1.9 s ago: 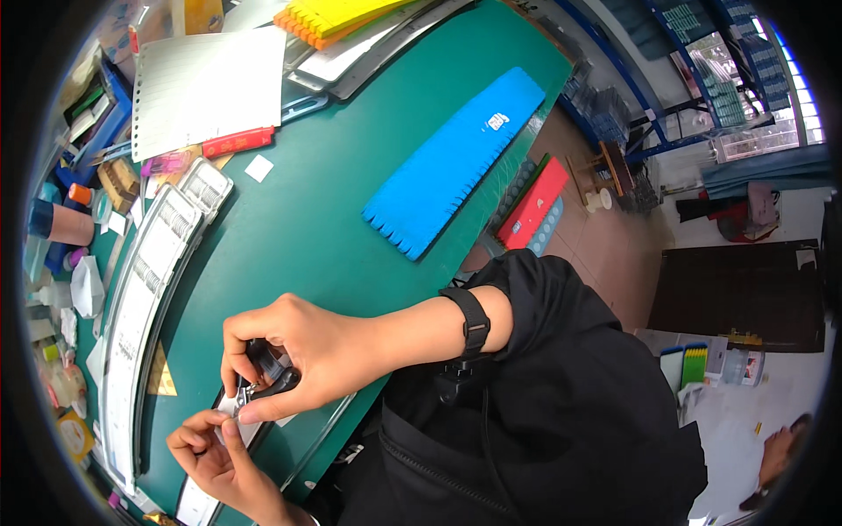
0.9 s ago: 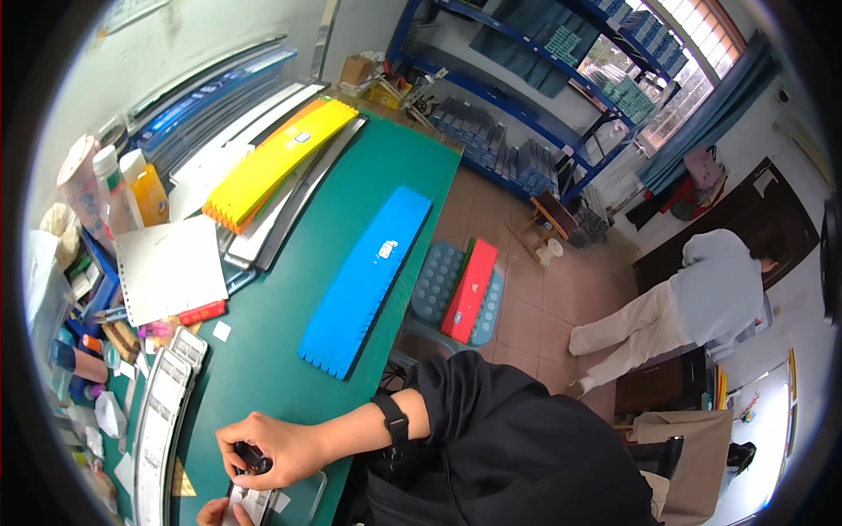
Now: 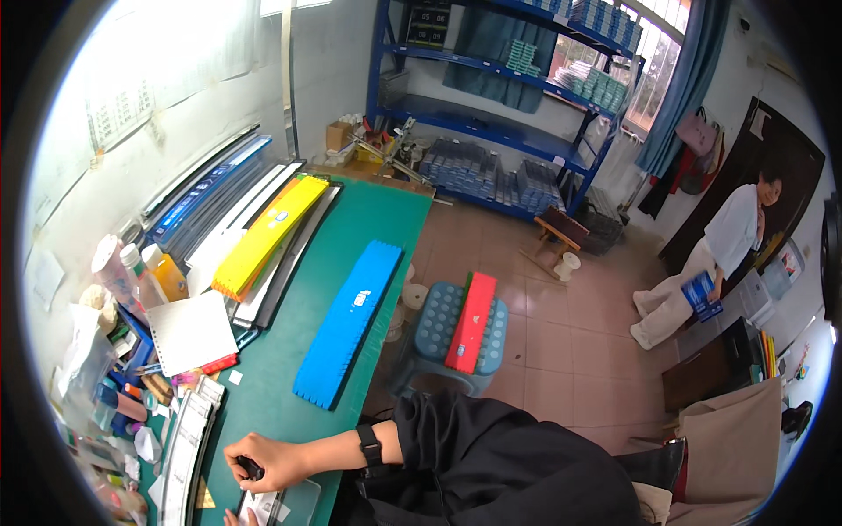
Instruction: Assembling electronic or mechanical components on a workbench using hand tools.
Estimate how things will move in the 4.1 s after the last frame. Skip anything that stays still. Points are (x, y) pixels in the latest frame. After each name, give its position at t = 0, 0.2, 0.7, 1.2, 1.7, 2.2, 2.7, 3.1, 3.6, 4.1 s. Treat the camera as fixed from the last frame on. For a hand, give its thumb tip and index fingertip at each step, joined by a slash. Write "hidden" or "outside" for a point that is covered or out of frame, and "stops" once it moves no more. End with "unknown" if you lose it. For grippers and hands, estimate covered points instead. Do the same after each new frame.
black-handled pliers: (249, 468) (249, 469) (236, 463) (234, 467) (234, 467) (238, 465) (244, 478) (281, 432) (308, 415) (288, 432)
left hand: outside/(243, 510) outside/(247, 508) outside/(238, 503) outside/(233, 504) outside/(239, 501) outside/(237, 505) outside/(248, 514) outside unknown
right hand: (248, 487)/(251, 473) (247, 485)/(251, 473) (232, 482)/(238, 476) (238, 482)/(239, 472) (237, 483)/(239, 473) (242, 482)/(245, 473) (244, 488)/(242, 479) (267, 438)/(268, 428) (300, 414)/(298, 403) (279, 430)/(282, 421)

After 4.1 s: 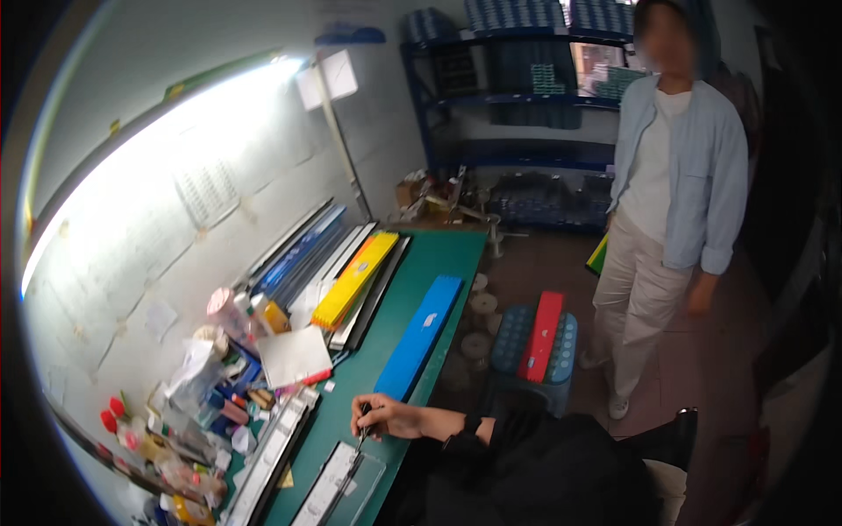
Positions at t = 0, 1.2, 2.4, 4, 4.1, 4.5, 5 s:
black-handled pliers: (366, 425) (363, 429) (362, 424) (350, 455) stops
right hand: (358, 422)/(362, 417) (357, 424)/(359, 419) (356, 423)/(358, 418) (356, 465)/(349, 444) stops

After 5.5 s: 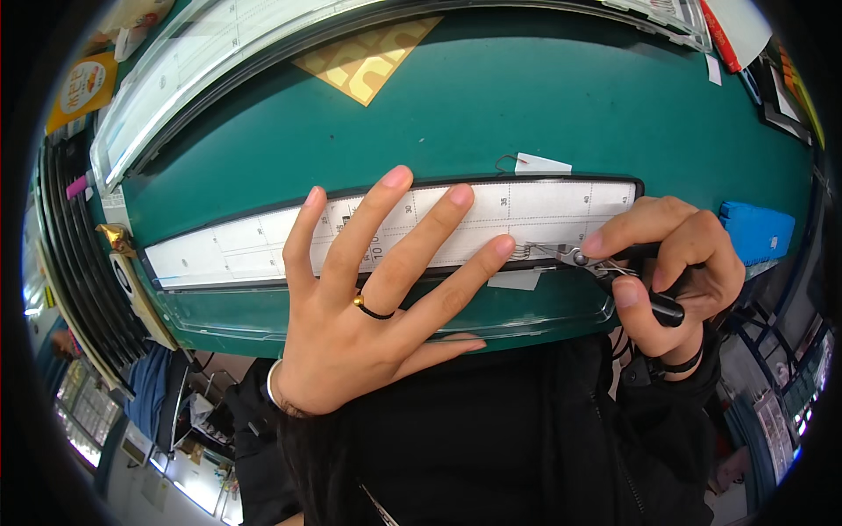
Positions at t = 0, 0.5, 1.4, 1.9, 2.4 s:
black-handled pliers: (612, 267) (609, 264) (607, 272) (598, 281) (675, 272)
left hand: (473, 340)/(482, 253) (471, 342)/(469, 249) (468, 336)/(470, 253) (410, 323)/(408, 225) (372, 212)/(408, 200)
right hand: (612, 285)/(659, 280) (617, 272)/(661, 272) (602, 285)/(652, 278) (559, 292)/(610, 276) (659, 283)/(690, 267)

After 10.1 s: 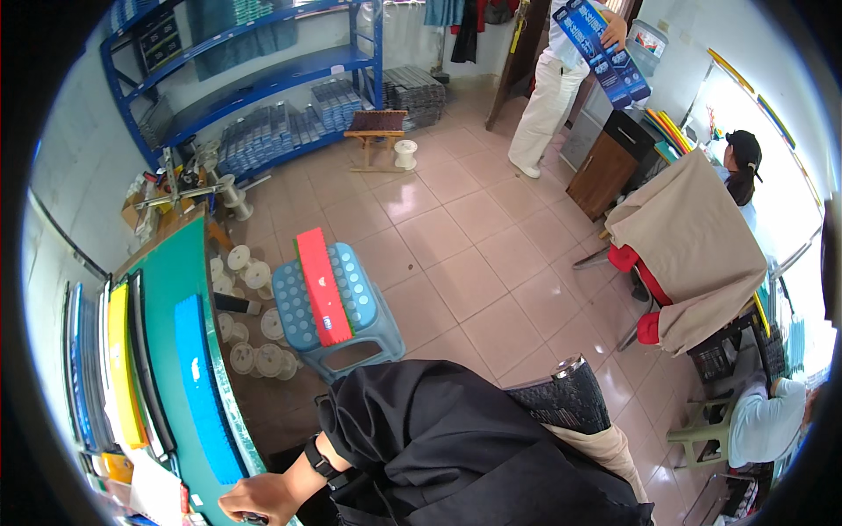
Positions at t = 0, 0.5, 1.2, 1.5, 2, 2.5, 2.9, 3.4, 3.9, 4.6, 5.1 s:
black-handled pliers: hidden (257, 517) (258, 517) (255, 511) (260, 485) hidden hidden hidden (240, 517) outside outside

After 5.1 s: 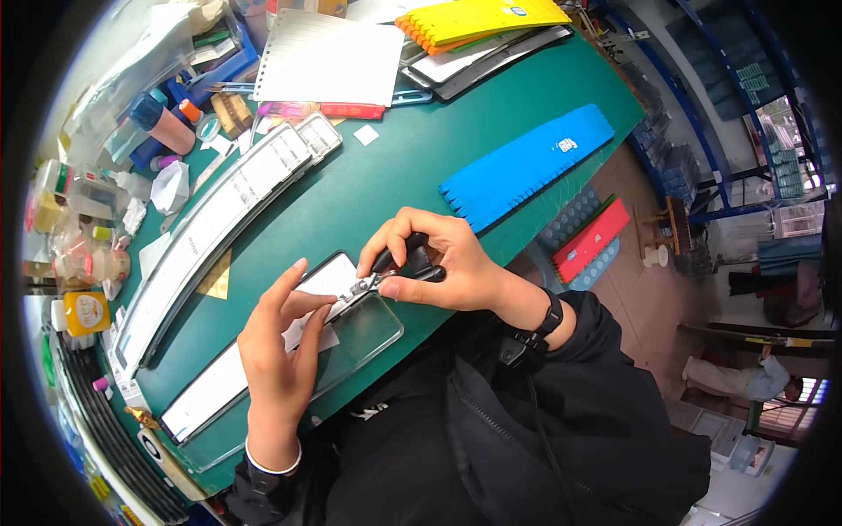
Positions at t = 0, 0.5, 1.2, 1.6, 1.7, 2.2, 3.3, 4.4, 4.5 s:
black-handled pliers: (385, 275) (398, 270) (401, 264) (397, 268) (398, 265) (407, 262) (407, 262) (488, 248) (471, 250)
left hand: (323, 309)/(303, 259) (332, 307)/(316, 253) (330, 306)/(317, 254) (331, 306)/(319, 256) (331, 306)/(318, 256) (377, 377)/(350, 303) (374, 372)/(347, 302) (326, 402)/(255, 331) (327, 401)/(258, 330)
right hand: (382, 295)/(407, 262) (399, 282)/(422, 243) (403, 275)/(423, 242) (400, 279)/(419, 243) (399, 276)/(420, 243) (407, 271)/(427, 240) (404, 269)/(427, 242) (447, 252)/(465, 209) (431, 257)/(447, 213)

